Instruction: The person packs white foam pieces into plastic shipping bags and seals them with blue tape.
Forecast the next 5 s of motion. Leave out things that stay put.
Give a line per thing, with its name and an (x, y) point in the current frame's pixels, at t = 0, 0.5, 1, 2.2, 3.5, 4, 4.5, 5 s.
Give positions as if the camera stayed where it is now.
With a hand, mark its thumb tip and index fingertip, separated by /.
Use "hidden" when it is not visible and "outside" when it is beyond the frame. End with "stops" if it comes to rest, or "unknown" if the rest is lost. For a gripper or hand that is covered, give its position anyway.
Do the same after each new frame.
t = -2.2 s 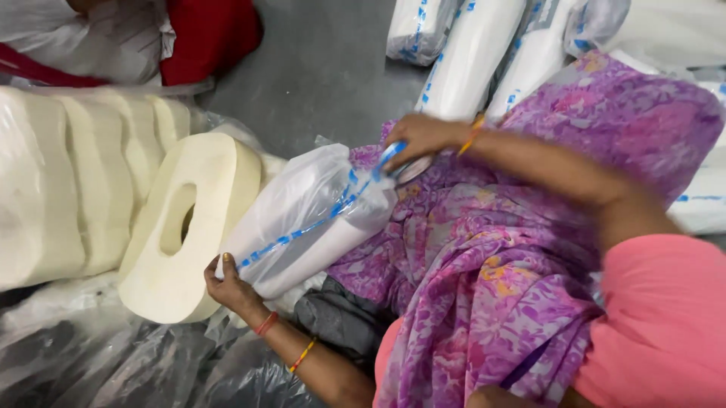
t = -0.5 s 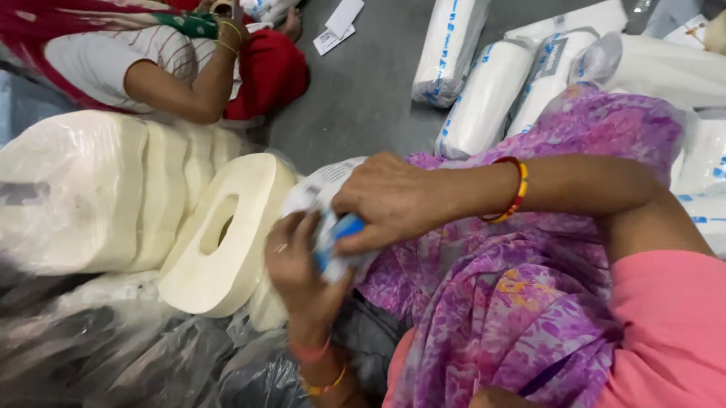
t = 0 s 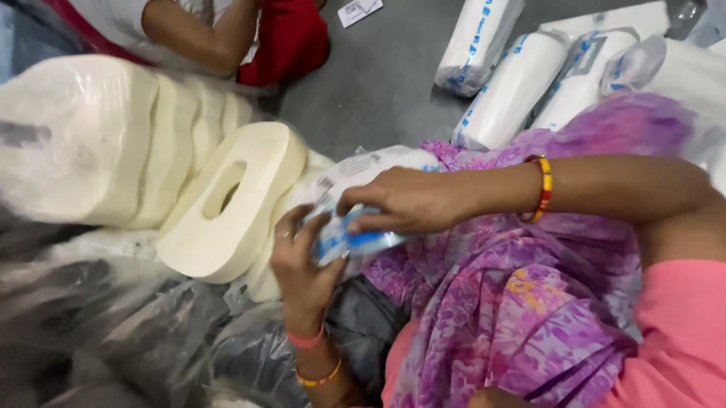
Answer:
blue tape roll: (372, 230) (397, 196) (412, 174) (569, 129) (603, 164) (612, 146) (594, 101) (592, 130)
bagged white foam roll with grey label: (357, 198) (370, 192) (373, 206) (394, 182) (392, 138) outside outside outside
left hand: (347, 254)/(325, 216) (360, 233)/(341, 202) (373, 239)/(355, 216) (400, 211)/(384, 207) (419, 122)/(405, 81) outside (499, 8)/outside outside
right hand: (352, 233)/(345, 219) (384, 207)/(374, 180) (409, 225)/(387, 209) (599, 128)/(598, 124) (614, 140)/(612, 139) (623, 129)/(622, 127) (613, 82)/(610, 81) (597, 125)/(596, 123)

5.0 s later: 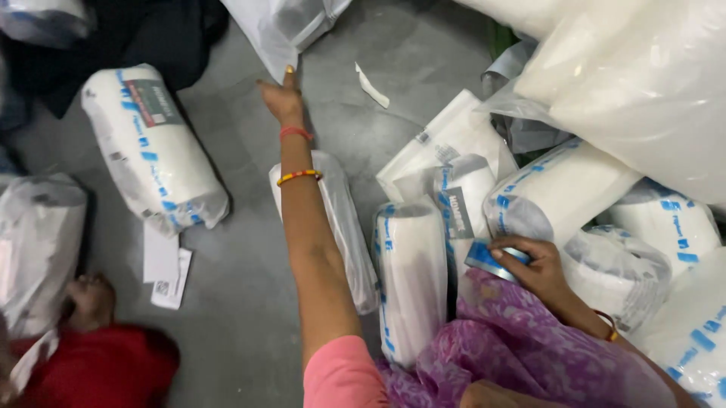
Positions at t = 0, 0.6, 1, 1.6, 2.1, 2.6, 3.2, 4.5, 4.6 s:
blue tape roll: (497, 261) (486, 246) (488, 244) (459, 221) (533, 251) (438, 392) (383, 381) (339, 393) (348, 397)
white foam roll in translucent bag: (286, 25) (323, 58) (358, 100) (380, 331) outside outside outside outside outside
left hand: (292, 70)/(264, 75) (364, 148)/(360, 149) (278, 86)/(227, 88) (321, 250)/(304, 255) outside outside outside outside outside
right hand: (497, 255)/(493, 249) (491, 227)/(486, 222) (489, 225)/(484, 221) (458, 200)/(454, 194) (550, 222)/(546, 210) (412, 404)/(414, 371) outside/(370, 373) outside outside

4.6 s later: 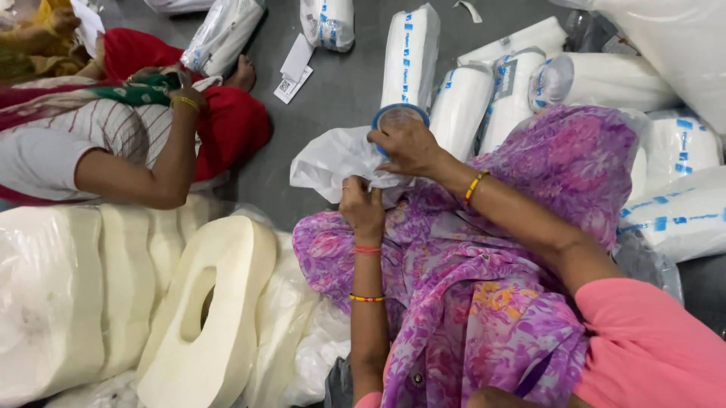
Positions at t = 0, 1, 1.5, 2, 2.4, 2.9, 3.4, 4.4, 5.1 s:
blue tape roll: (400, 125) (408, 134) (401, 132) (404, 135) (430, 187) (392, 201) (404, 198) (413, 220) (413, 209)
white foam roll in translucent bag: (346, 162) (376, 166) (377, 159) (375, 161) (372, 157) (371, 150) (369, 155) (372, 166) (369, 155)
left hand: (378, 182)/(365, 182) (352, 194)/(352, 177) (370, 189)/(373, 177) (373, 184)/(371, 163) (362, 174)/(357, 163) (363, 182)/(366, 169) (358, 185)/(356, 175) (360, 181)/(360, 172) (365, 176)/(363, 165)
right hand: (379, 170)/(372, 139) (392, 181)/(387, 142) (389, 161)/(389, 125) (380, 166)/(382, 136) (405, 182)/(404, 171) (363, 186)/(363, 177) (384, 176)/(383, 174) (385, 208)/(383, 201) (395, 203)/(395, 194)

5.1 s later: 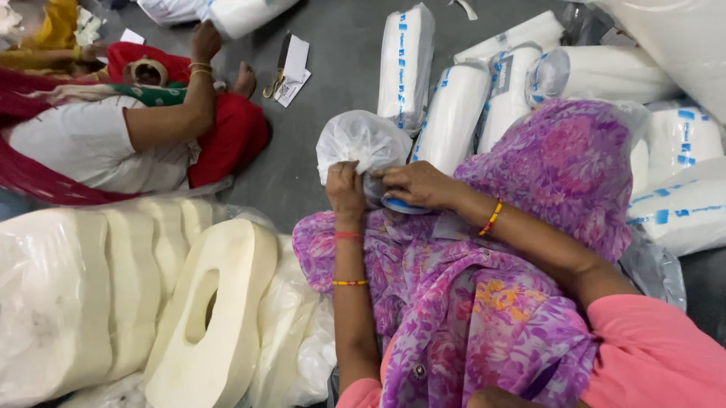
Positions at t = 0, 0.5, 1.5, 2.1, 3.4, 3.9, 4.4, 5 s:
blue tape roll: (406, 202) (394, 188) (380, 153) (390, 160) (365, 153) (407, 202) (363, 175) (388, 184)
white foam roll in translucent bag: (362, 151) (364, 148) (379, 178) (378, 184) (384, 185) (369, 169) (334, 155) (317, 188)
left hand: (359, 172)/(356, 160) (365, 174)/(363, 168) (374, 178)/(346, 155) (377, 180)/(337, 148) (356, 172)/(349, 167) (336, 173)/(337, 163) (336, 156)/(292, 147) (275, 173)/(265, 192)
right hand: (388, 196)/(388, 187) (365, 167)/(362, 160) (354, 138)/(352, 134) (358, 149)/(358, 145) (362, 142)/(367, 146) (387, 201)/(403, 201) (346, 178)/(370, 176) (385, 192)/(390, 185)

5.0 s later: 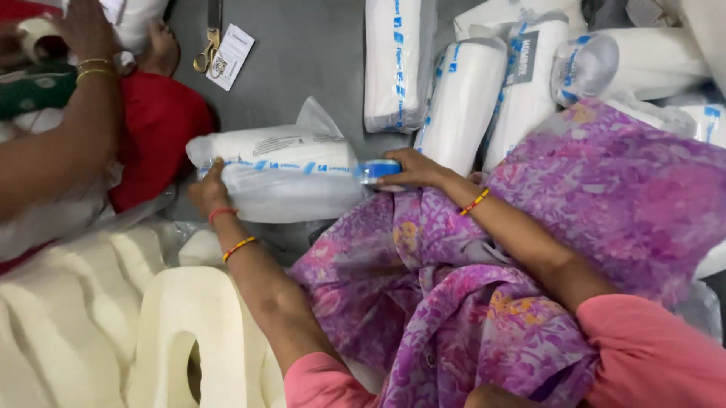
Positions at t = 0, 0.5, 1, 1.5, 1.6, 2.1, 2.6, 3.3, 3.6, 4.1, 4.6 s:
blue tape roll: (380, 172) (383, 171) (387, 135) (301, 175) (291, 180) (311, 169) (308, 182) (323, 173) (367, 190) (391, 149) (409, 154)
white foam roll in translucent bag: (284, 172) (301, 177) (361, 162) (347, 158) (336, 161) (319, 188) (302, 143) (287, 148) (278, 172) (306, 172) (327, 150)
left hand: (224, 159)/(213, 183) (223, 162)/(224, 190) (269, 150)/(292, 146) (368, 188)/(287, 192) (353, 186)/(277, 195) (312, 195)/(252, 173) (274, 178)/(238, 168) (273, 169)/(221, 184) (244, 197)/(221, 215) (257, 208)/(265, 211) (291, 186)/(289, 189)
right hand: (379, 185)/(381, 172) (370, 174)/(375, 165) (355, 137)/(376, 112) (263, 184)/(287, 158) (263, 192)/(282, 169) (299, 180)/(299, 167) (279, 185)/(295, 166) (312, 187)/(332, 168) (369, 206)/(364, 185) (375, 159)/(385, 147) (380, 176)/(385, 164)

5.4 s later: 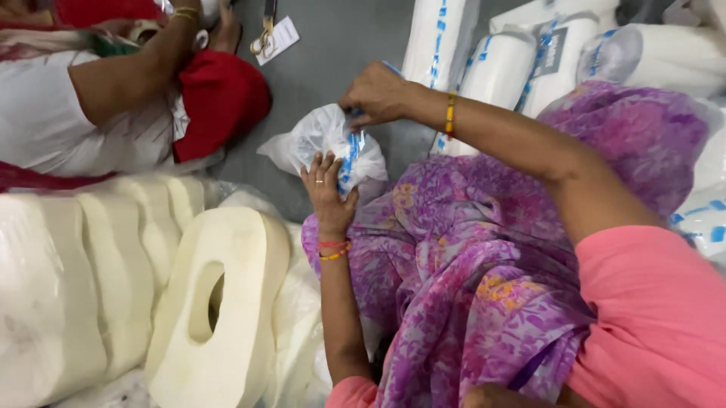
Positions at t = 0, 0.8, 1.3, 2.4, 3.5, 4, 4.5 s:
blue tape roll: (374, 91) (376, 173) (387, 170) (347, 172) (385, 207) (421, 166) (414, 170)
white foam roll in translucent bag: (331, 153) (336, 157) (333, 146) (319, 157) (303, 177) (352, 154) (341, 152)
left hand: (356, 188)/(338, 161) (308, 173)/(293, 149) (365, 172)/(318, 153) (317, 154)/(273, 155) (244, 159)/(240, 157) (347, 152)/(326, 131) (387, 155)/(388, 132)
right hand: (354, 137)/(350, 115) (356, 169)/(367, 161) (361, 177)/(363, 151) (345, 184)/(342, 159) (371, 185)/(378, 191) (398, 149)/(401, 149) (395, 153)/(398, 149)

